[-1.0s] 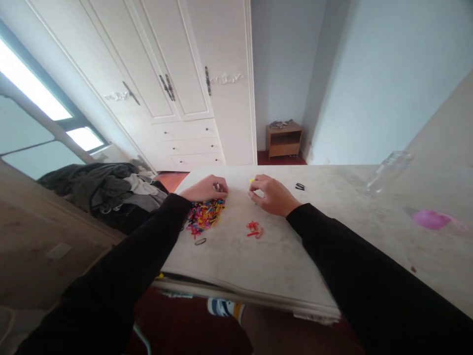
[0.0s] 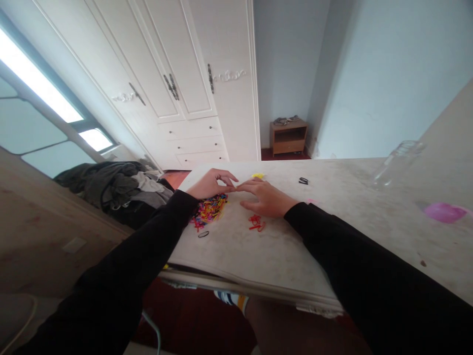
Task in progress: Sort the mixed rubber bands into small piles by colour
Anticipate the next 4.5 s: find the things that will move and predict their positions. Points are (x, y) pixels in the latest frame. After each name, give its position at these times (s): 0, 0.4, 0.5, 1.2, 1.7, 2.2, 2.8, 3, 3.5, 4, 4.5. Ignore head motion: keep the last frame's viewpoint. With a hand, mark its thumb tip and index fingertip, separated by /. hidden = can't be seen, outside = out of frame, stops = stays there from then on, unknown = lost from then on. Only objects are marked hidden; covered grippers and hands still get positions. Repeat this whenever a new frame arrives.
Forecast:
left hand: (236, 190)/(236, 186) (231, 187)/(231, 185) (230, 188)/(231, 187) (219, 186)/(229, 184) (222, 187)/(229, 184) (218, 188)/(228, 185) (221, 185)/(228, 180) (220, 186)/(228, 181) (222, 190)/(228, 184) (224, 184)/(227, 178) (232, 182)/(231, 174)
right hand: (241, 203)/(232, 193) (257, 185)/(254, 178) (260, 184)/(257, 178) (259, 186)/(256, 183) (259, 187)/(257, 187) (259, 187)/(258, 190) (258, 188)/(257, 191) (258, 188)/(258, 191) (257, 189)/(257, 192) (257, 189)/(258, 192) (252, 190)/(250, 190)

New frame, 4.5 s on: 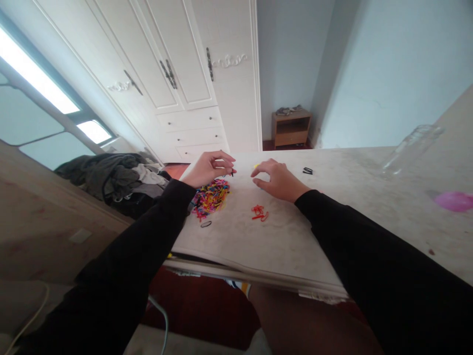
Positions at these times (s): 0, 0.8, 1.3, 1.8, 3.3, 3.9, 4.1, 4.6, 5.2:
black rubber band: (233, 173) (245, 179) (299, 156) (307, 167) hidden hidden hidden hidden hidden
red rubber band: (234, 171) (241, 177) (243, 179) (250, 159) (255, 210) hidden hidden hidden hidden
blue rubber band: hidden hidden hidden (243, 167) (257, 177) (258, 179) (260, 178) (263, 179) (267, 181)
left hand: (234, 172)/(233, 164) (244, 183)/(243, 168) (243, 183)/(240, 170) (253, 163)/(251, 158) (265, 175)/(260, 164) (265, 175)/(257, 170) (265, 175)/(257, 171) (267, 176)/(257, 172) (264, 172)/(255, 168)
right hand: (255, 180)/(252, 180) (250, 182)/(248, 187) (303, 160)/(300, 162) (314, 167)/(312, 170) (259, 208)/(258, 208) (257, 185)/(264, 186) (264, 180)/(264, 183) (266, 182)/(264, 183) (273, 185)/(272, 186)

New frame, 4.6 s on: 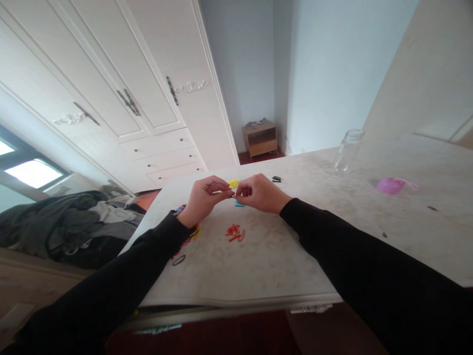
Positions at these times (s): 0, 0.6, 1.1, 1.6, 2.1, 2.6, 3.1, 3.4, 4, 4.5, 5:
black rubber band: (232, 195) (230, 191) (235, 193) (275, 170) (275, 178) hidden hidden hidden hidden hidden hidden
red rubber band: hidden hidden hidden hidden hidden hidden hidden hidden hidden (222, 197) (232, 202)
left hand: (236, 194)/(227, 190) (233, 190)/(225, 186) (237, 194)/(228, 190) (216, 183)/(213, 185) (207, 199)/(205, 201) (198, 210)/(199, 209) (196, 196)/(197, 198) (196, 197)/(196, 198) (217, 191)/(214, 189) (226, 194)/(221, 201) (236, 200)/(226, 210)
right hand: (238, 198)/(236, 200) (246, 199)/(245, 201) (235, 200)/(237, 199) (276, 171)/(276, 176) (278, 174)/(278, 176) (278, 172)/(276, 175) (278, 173)/(277, 177) (278, 173)/(276, 177) (276, 174)/(274, 178) (265, 177)/(265, 180) (236, 201)/(233, 203)

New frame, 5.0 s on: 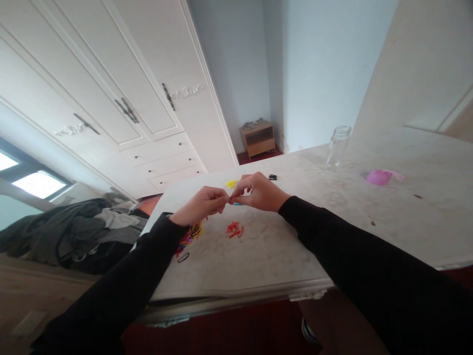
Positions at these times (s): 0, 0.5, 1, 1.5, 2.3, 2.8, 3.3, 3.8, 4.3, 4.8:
black rubber band: hidden hidden hidden (233, 195) (231, 194) (235, 196) (271, 175) hidden hidden hidden
red rubber band: hidden hidden hidden hidden hidden hidden hidden (223, 203) (223, 218) (223, 218)
left hand: (233, 199)/(225, 209) (232, 196)/(229, 205) (233, 198)/(232, 206) (231, 196)/(230, 202) (233, 195)/(230, 202) (233, 197)/(233, 204) (232, 196)/(230, 202) (229, 190)/(227, 195) (230, 190)/(230, 195) (224, 207)/(221, 208)
right hand: (234, 200)/(231, 202) (242, 197)/(240, 199) (241, 198)/(241, 200) (243, 197)/(240, 200) (231, 205)/(234, 200) (242, 194)/(239, 195) (277, 174)/(275, 176) (251, 184)/(252, 187) (232, 213)/(232, 212) (240, 216)/(231, 224)

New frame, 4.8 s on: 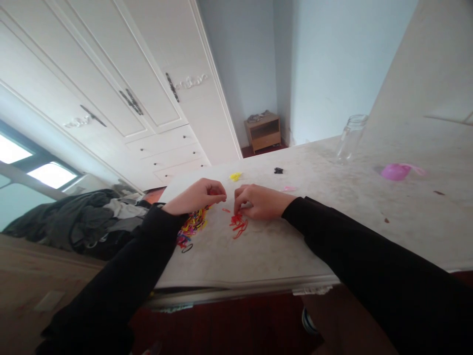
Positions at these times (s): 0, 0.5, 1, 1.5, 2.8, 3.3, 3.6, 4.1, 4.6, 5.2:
pink rubber band: hidden hidden hidden hidden hidden hidden hidden hidden (217, 209) (229, 207)
left hand: (228, 200)/(225, 201) (235, 206)/(233, 207) (233, 191)/(230, 194) (231, 189)/(230, 190) (231, 190)/(230, 192) (216, 215)/(217, 213) (211, 216)/(219, 213) (215, 220)/(212, 220) (217, 210)/(214, 211) (229, 206)/(226, 206)
right hand: (244, 209)/(235, 217) (244, 204)/(240, 210) (245, 212)/(231, 217) (247, 208)/(236, 216) (242, 219)/(233, 221) (243, 208)/(237, 211) (243, 209)/(237, 212) (243, 209)/(238, 213) (245, 206)/(240, 210) (239, 214)/(229, 213)

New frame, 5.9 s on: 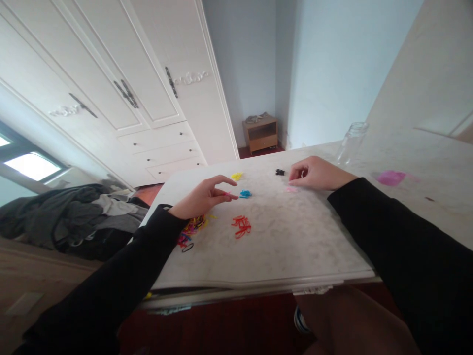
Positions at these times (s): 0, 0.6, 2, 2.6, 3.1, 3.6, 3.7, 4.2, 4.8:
pink rubber band: (289, 183) (288, 185) (256, 189) (280, 168) (289, 176) (289, 192) stops
left hand: (234, 197)/(234, 189) (238, 203)/(235, 190) (247, 211)/(244, 195) (243, 244)/(254, 223) (243, 234)/(249, 223) (218, 201)/(218, 200) (216, 204)/(215, 203) (216, 218)/(211, 218) (216, 217)/(211, 218)
right hand: (289, 186)/(292, 186) (285, 178)/(287, 182) (262, 192)/(263, 194) (286, 172)/(287, 174) (291, 178)/(296, 181) (293, 184)/(295, 185) stops

